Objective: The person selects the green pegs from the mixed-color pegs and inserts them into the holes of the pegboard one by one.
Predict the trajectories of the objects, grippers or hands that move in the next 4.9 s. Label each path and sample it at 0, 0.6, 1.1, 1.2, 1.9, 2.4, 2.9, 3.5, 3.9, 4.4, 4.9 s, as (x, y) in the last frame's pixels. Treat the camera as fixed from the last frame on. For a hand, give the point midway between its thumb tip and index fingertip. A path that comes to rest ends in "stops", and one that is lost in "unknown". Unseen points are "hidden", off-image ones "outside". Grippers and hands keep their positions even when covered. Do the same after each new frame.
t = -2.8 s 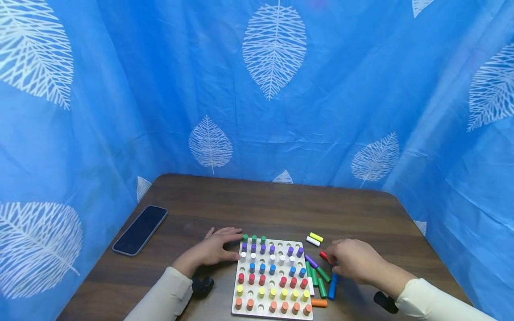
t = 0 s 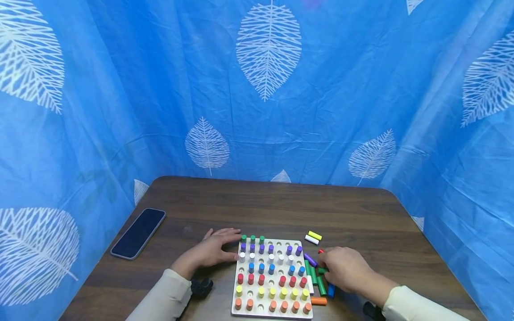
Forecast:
green peg: (320, 271) (331, 254) (330, 248) (330, 247) (325, 241) (316, 234) (301, 225) (288, 223) (283, 225) (273, 228) (270, 235)
right hand: (325, 275) (331, 258) (331, 253) (331, 252) (325, 242) (314, 234) (299, 229) (287, 225) (280, 226) (270, 230) (267, 236)

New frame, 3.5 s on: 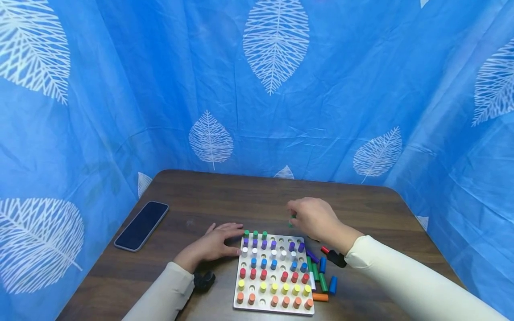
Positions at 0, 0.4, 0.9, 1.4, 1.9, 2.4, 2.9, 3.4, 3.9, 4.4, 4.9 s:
green peg: (292, 220) (287, 222) (277, 225) (273, 231) (273, 233) (272, 233) (274, 239) stops
right hand: (291, 222) (284, 223) (273, 227) (270, 232) (270, 233) (268, 235) (280, 232) (316, 255) (317, 272) (315, 275) (319, 271)

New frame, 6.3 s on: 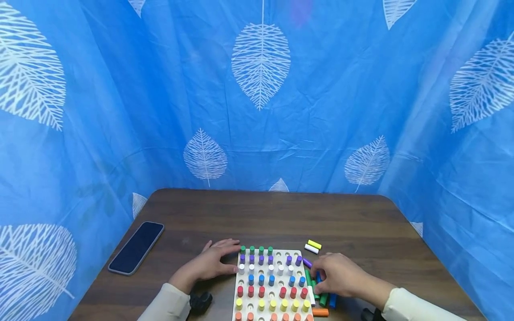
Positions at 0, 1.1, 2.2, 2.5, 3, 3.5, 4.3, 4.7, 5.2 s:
green peg: (315, 287) (314, 286) (316, 285) (316, 286) (317, 248) (308, 233) (282, 224) (272, 226) (269, 230)
green peg: (324, 299) (324, 299) (342, 303) (350, 296) (365, 282) hidden hidden hidden hidden
blue peg: (333, 300) (333, 300) (351, 307) (363, 304) (386, 300) hidden hidden hidden hidden
right hand: (314, 289) (312, 292) (313, 293) (317, 293) (317, 255) (308, 238) (282, 230) (273, 231) (270, 234)

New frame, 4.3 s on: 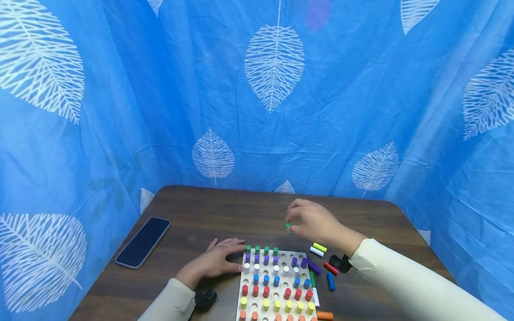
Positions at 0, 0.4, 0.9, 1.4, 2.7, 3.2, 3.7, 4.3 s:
green peg: (289, 226) (279, 227) (276, 230) (281, 237) (284, 251) stops
green peg: hidden hidden hidden (416, 263) (416, 263) (406, 263) (400, 262) (361, 247)
right hand: (289, 231) (280, 231) (277, 234) (282, 240) (318, 238) unknown

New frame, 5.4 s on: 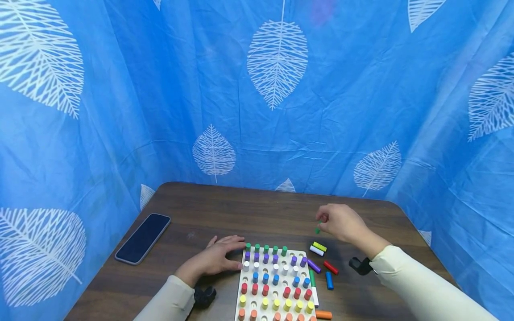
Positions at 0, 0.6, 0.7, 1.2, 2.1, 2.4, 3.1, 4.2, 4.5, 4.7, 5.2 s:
green peg: (318, 230) (306, 225) (305, 225) (297, 226) (293, 248) stops
blue peg: (451, 294) (451, 294) (451, 294) (451, 294) (451, 294) (451, 294) (451, 294) (451, 294) (451, 294) (433, 287) (398, 273)
right hand: (320, 225) (308, 221) (306, 222) (298, 222) (292, 247) (294, 246) (293, 247) (339, 252) unknown

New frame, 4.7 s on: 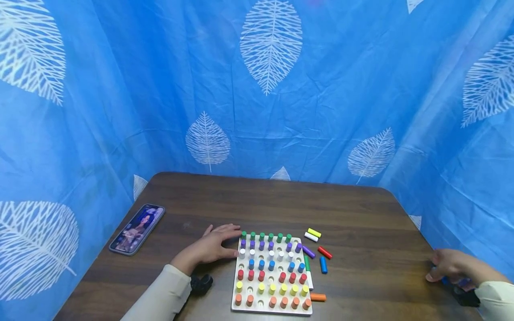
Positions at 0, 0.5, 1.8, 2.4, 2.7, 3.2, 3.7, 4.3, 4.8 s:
blue peg: (424, 269) (391, 257) (317, 252) (320, 250) stops
blue peg: (324, 265) (324, 265) (313, 269) (312, 268) (312, 268) (312, 268) (312, 268) (312, 268) hidden
red peg: (324, 252) (324, 252) (316, 259) hidden hidden hidden (315, 256) stops

